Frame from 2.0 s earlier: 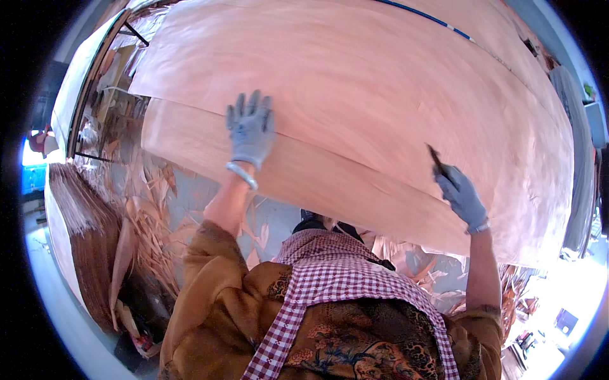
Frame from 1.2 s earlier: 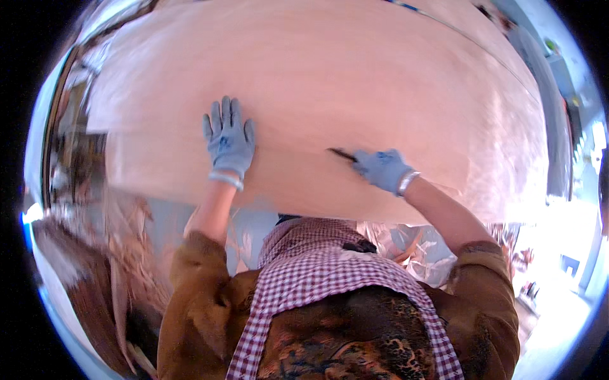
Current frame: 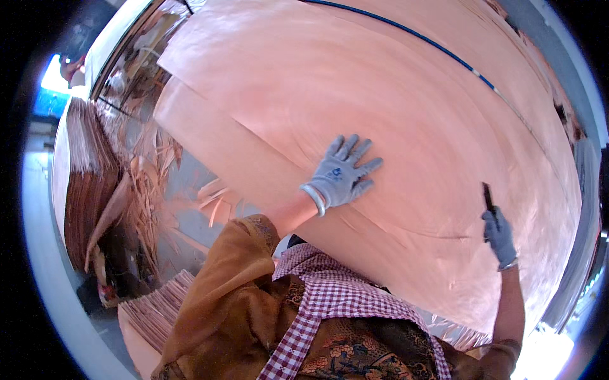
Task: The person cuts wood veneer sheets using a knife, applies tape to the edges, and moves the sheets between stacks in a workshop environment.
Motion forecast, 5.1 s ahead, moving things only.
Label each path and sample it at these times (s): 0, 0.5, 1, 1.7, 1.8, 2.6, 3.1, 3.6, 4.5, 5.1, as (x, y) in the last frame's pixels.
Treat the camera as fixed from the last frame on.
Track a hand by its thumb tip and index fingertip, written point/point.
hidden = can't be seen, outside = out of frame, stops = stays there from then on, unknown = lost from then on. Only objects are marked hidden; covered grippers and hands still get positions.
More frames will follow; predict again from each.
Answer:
black utility knife: (488, 199) (320, 101) (356, 91) (471, 157) (476, 174) (471, 282) (452, 283) (433, 316) (386, 257) (392, 182)
tapered veneer offcut: hidden hidden hidden hidden hidden (419, 248) (394, 269) (397, 272) (374, 233) (374, 233)
left hand: (370, 179)/(379, 158) (354, 142)/(353, 119) (348, 146)/(348, 119) (347, 142)/(353, 117) (346, 141)/(351, 116) (345, 138)/(349, 115) (343, 138)/(345, 116) (349, 139)/(346, 119) (352, 149)/(351, 135) (220, 93)/(217, 102)
right hand: (487, 215)/(485, 219) (339, 108)/(344, 109) (371, 94)/(371, 93) (473, 169)/(478, 173) (477, 187)/(481, 191) (459, 287)/(462, 282) (438, 293)/(440, 291) (429, 321)/(431, 318) (366, 262)/(367, 258) (379, 189)/(390, 191)

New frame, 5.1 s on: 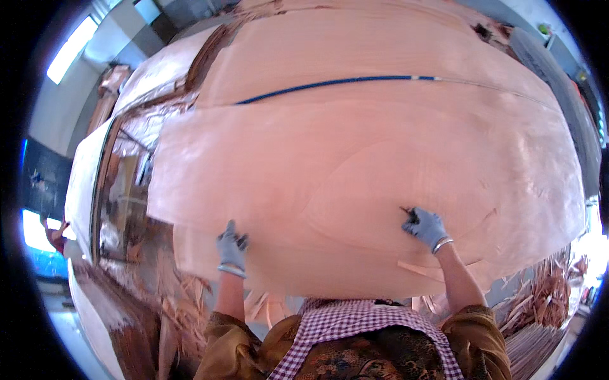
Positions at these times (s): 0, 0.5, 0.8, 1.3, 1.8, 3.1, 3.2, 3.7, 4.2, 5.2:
black utility knife: (410, 214) (406, 213) (415, 213) (411, 212) (407, 214) (527, 200) (511, 183) (483, 123) (502, 136) (379, 278)
thin pink veneer sheet: (366, 157) (360, 143) (325, 158) (344, 135) (418, 99) (457, 119) (457, 119) (425, 114) (441, 103) (441, 103)
left hand: (229, 224)/(230, 232) (207, 213)/(213, 217) (200, 224)/(203, 228) (188, 172)/(191, 174) (174, 29)/(186, 25) (350, 229)/(355, 207) (349, 229)/(354, 207) stops
right hand: (404, 226)/(412, 221) (404, 224)/(410, 217) (406, 225)/(414, 219) (406, 223)/(412, 215) (404, 225)/(411, 220) (519, 207)/(522, 206) (505, 192)/(509, 190) (476, 133)/(486, 121) (500, 156)/(489, 155) (369, 290)/(367, 282)

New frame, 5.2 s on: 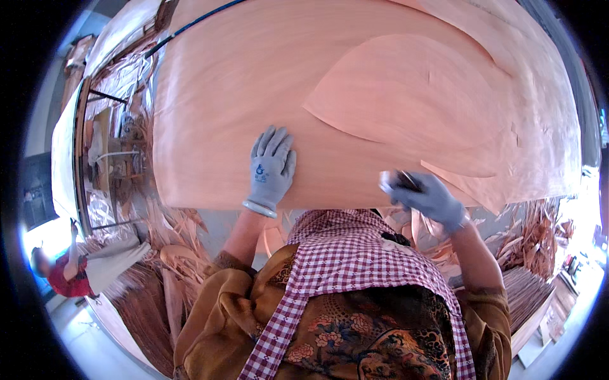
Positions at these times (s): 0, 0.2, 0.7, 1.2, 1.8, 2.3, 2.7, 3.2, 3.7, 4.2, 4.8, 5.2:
black utility knife: (407, 181) (344, 114) (334, 108) (337, 155) (381, 158) (540, 164) (513, 124) (510, 135) (480, 141) (486, 151) (476, 63) (494, 71)
white tape strip: (385, 181) (322, 121) (324, 119) (313, 161) (372, 194) (519, 177) (505, 131) (501, 138) (478, 145) (479, 123) (479, 100) (489, 88)
right hand: (396, 195)/(392, 187) (343, 141)/(339, 125) (329, 128)/(333, 128) (332, 172)/(331, 168) (373, 168)/(376, 171) (536, 162)/(534, 161) (507, 129)/(505, 127) (505, 142)/(504, 143) (476, 150)/(478, 153) (484, 148)/(481, 154) (472, 73)/(474, 76) (488, 79)/(487, 82)

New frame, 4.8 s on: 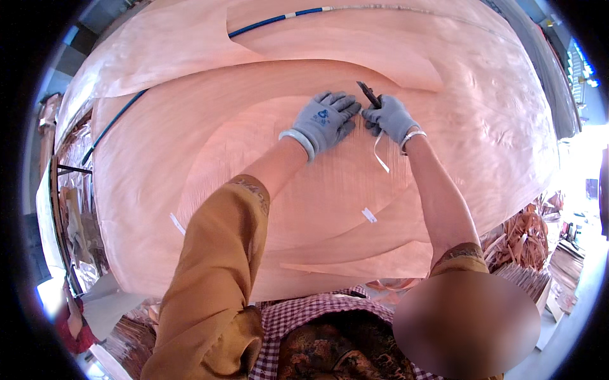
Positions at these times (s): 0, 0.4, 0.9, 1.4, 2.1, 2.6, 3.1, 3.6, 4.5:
black utility knife: (370, 96) (371, 115) (312, 184) (233, 185) (222, 139) (281, 88) (288, 95) (351, 225) (341, 308)
white tape strip: (378, 147) (365, 146) (287, 184) (234, 209) (232, 162) (270, 98) (298, 122) (336, 233) hidden
left hand: (350, 123)/(358, 105) (350, 125)/(355, 112) (273, 174)/(280, 182) (202, 180)/(210, 183) (215, 175)/(209, 153) (223, 159)/(222, 137) (276, 118)/(281, 101) (280, 149)/(293, 130) (290, 323)/(298, 317)
right hand: (366, 112)/(370, 115) (360, 134)/(363, 136) (301, 196)/(301, 191) (232, 199)/(234, 196) (226, 152)/(235, 153) (276, 106)/(280, 107) (287, 116)/(298, 113) (342, 234)/(342, 228) (337, 321)/(332, 316)

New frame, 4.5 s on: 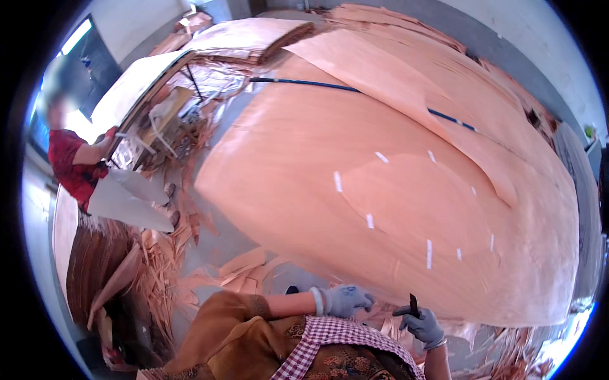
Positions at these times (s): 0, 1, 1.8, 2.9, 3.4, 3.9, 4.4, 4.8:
black utility knife: (414, 307) (304, 185) (237, 111) (279, 92) (290, 50) (276, 65) (283, 48) (267, 62)
thin pink veneer sheet: (447, 119) (447, 119) (447, 119) (387, 64) (389, 57) (400, 66) (408, 68) (412, 77)
long blue telescopic rod: (438, 113) (438, 113) (438, 113) (338, 66) (364, 25) (364, 38) (356, 16) (353, 28)
left hand: (359, 309)/(368, 307) (162, 223)/(166, 217) (168, 163)/(172, 164) (300, 58)/(309, 54) (330, 28)/(334, 30) (338, 36)/(344, 36) (343, 38)/(344, 40) (345, 45)/(346, 47)
right hand: (405, 318)/(398, 315) (296, 190)/(303, 197) (228, 113)/(232, 112) (275, 87)/(288, 93) (290, 50)/(292, 56) (279, 63)/(281, 69) (284, 46)/(285, 53) (270, 61)/(268, 65)

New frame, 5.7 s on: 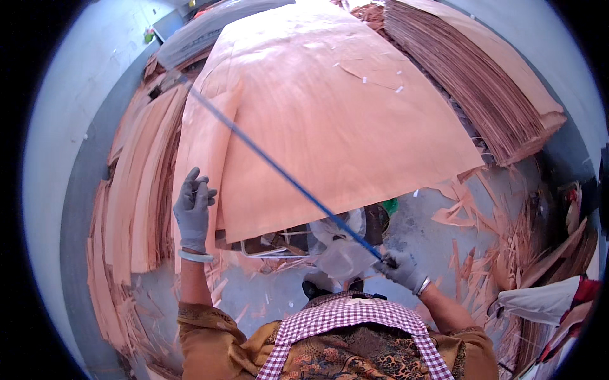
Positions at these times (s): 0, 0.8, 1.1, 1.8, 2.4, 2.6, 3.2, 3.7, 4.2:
black utility knife: (390, 261) (380, 291) (396, 278) (439, 239) (491, 199) (522, 189) (563, 152) (574, 130) (572, 114)
large rectangular veneer sheet: (324, 104) (311, 103) (335, 98) (346, 119) (377, 107) (394, 102) (469, 78) (492, 74) (493, 62)
long blue telescopic rod: (247, 141) (176, 248) (181, 196) (425, 218) (528, 226) (548, 210) (575, 156) (579, 140) (574, 127)
left hand: (202, 186)/(199, 172) (241, 202)/(234, 201) (320, 132)/(313, 128) (270, 239)/(272, 231) (448, 121)/(442, 120) (488, 123)/(479, 121) (550, 104)/(545, 99) (562, 93)/(555, 88) (560, 86)/(555, 84)
right hand: (379, 267)/(381, 263) (375, 302)/(376, 297) (373, 293)/(371, 288) (424, 245)/(431, 229) (493, 202)/(480, 195) (524, 191)/(513, 187) (563, 150)/(557, 148) (574, 130)/(570, 129) (571, 114)/(569, 114)

